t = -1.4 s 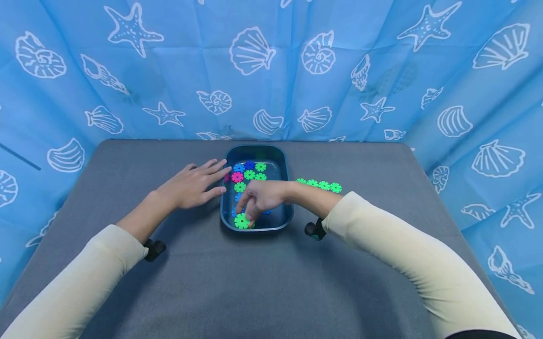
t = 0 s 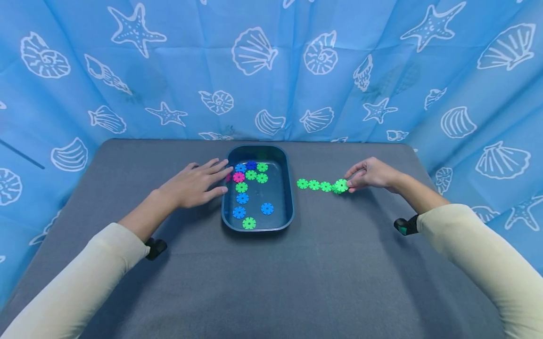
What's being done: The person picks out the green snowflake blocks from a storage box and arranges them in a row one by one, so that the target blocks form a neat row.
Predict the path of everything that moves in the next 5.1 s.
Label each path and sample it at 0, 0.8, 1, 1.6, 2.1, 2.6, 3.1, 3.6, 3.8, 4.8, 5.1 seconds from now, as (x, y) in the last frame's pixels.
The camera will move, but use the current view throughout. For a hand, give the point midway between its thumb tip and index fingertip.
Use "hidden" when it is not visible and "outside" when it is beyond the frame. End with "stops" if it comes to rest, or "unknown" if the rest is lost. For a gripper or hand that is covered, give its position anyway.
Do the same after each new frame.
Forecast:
green snowflake block: (249, 223) (249, 223) (249, 223) (249, 223) (249, 223) (249, 223) (242, 224) (232, 224) (232, 223) (256, 213) (280, 202)
right hand: (352, 181) (361, 187) (359, 186) (323, 166) (275, 178) (254, 209) (246, 215) (239, 222) (238, 222) (260, 206) (286, 195)

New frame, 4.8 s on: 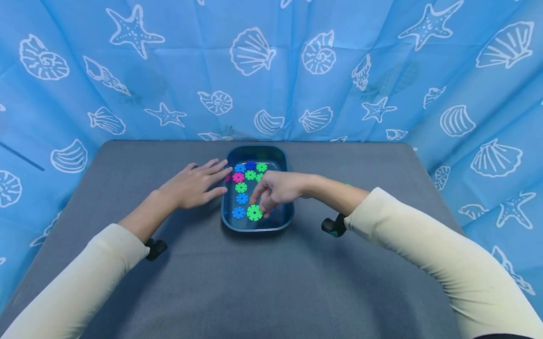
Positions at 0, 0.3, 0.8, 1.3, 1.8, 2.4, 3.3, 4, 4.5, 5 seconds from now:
green snowflake block: (255, 213) (278, 201) (315, 183) (343, 185) (361, 189) (360, 190) hidden (359, 190) stops
right hand: (259, 206) (285, 195) (325, 180) (351, 181) (369, 186) (369, 186) (283, 158) (248, 176) (243, 182) (239, 184)

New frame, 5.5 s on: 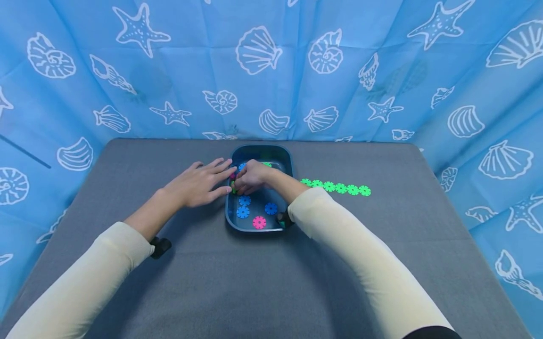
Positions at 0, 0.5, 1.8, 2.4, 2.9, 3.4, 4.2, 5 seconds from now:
green snowflake block: (233, 187) (236, 188) (320, 170) (365, 184) (377, 188) stops
right hand: (238, 184) (243, 184) (332, 169) (376, 183) (387, 188) (390, 189) (342, 156) (272, 167)

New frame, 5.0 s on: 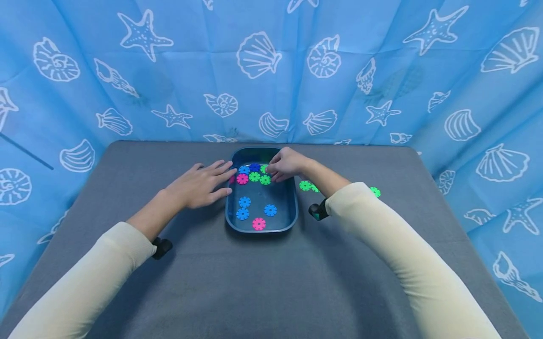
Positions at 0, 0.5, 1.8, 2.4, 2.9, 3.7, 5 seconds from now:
green snowflake block: (265, 180) (265, 180) (238, 192) (233, 194) (237, 192) (247, 188) (366, 171)
right hand: (272, 169) (267, 173) (244, 186) (238, 188) (241, 185) (256, 182) (377, 168)

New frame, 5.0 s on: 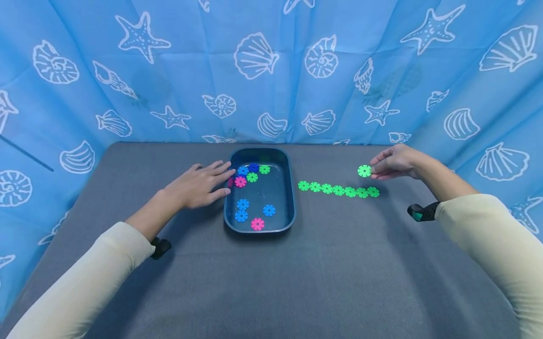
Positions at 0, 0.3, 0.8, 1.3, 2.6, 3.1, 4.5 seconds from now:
green snowflake block: (364, 170) (377, 176) (389, 191) (386, 192) hidden (383, 192) (383, 192)
green snowflake block: (252, 177) (252, 177) (252, 177) (252, 177) (252, 177) (252, 177) (241, 179)
right hand: (375, 167) (388, 174) (400, 190) (397, 192) (304, 148) (274, 159) (252, 171)

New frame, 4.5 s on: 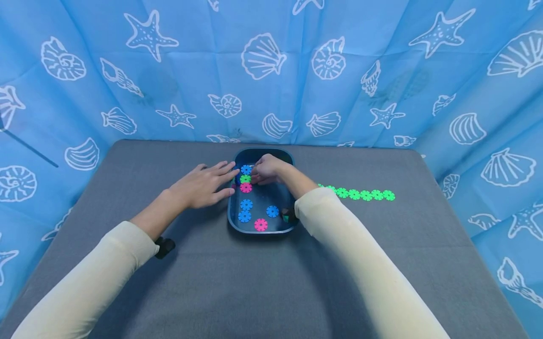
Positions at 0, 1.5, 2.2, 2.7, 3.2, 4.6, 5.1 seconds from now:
green snowflake block: (245, 179) (238, 178) (254, 168) (288, 153) (333, 161) hidden (402, 196)
right hand: (256, 171) (244, 177) (264, 166) (297, 152) (343, 160) unknown

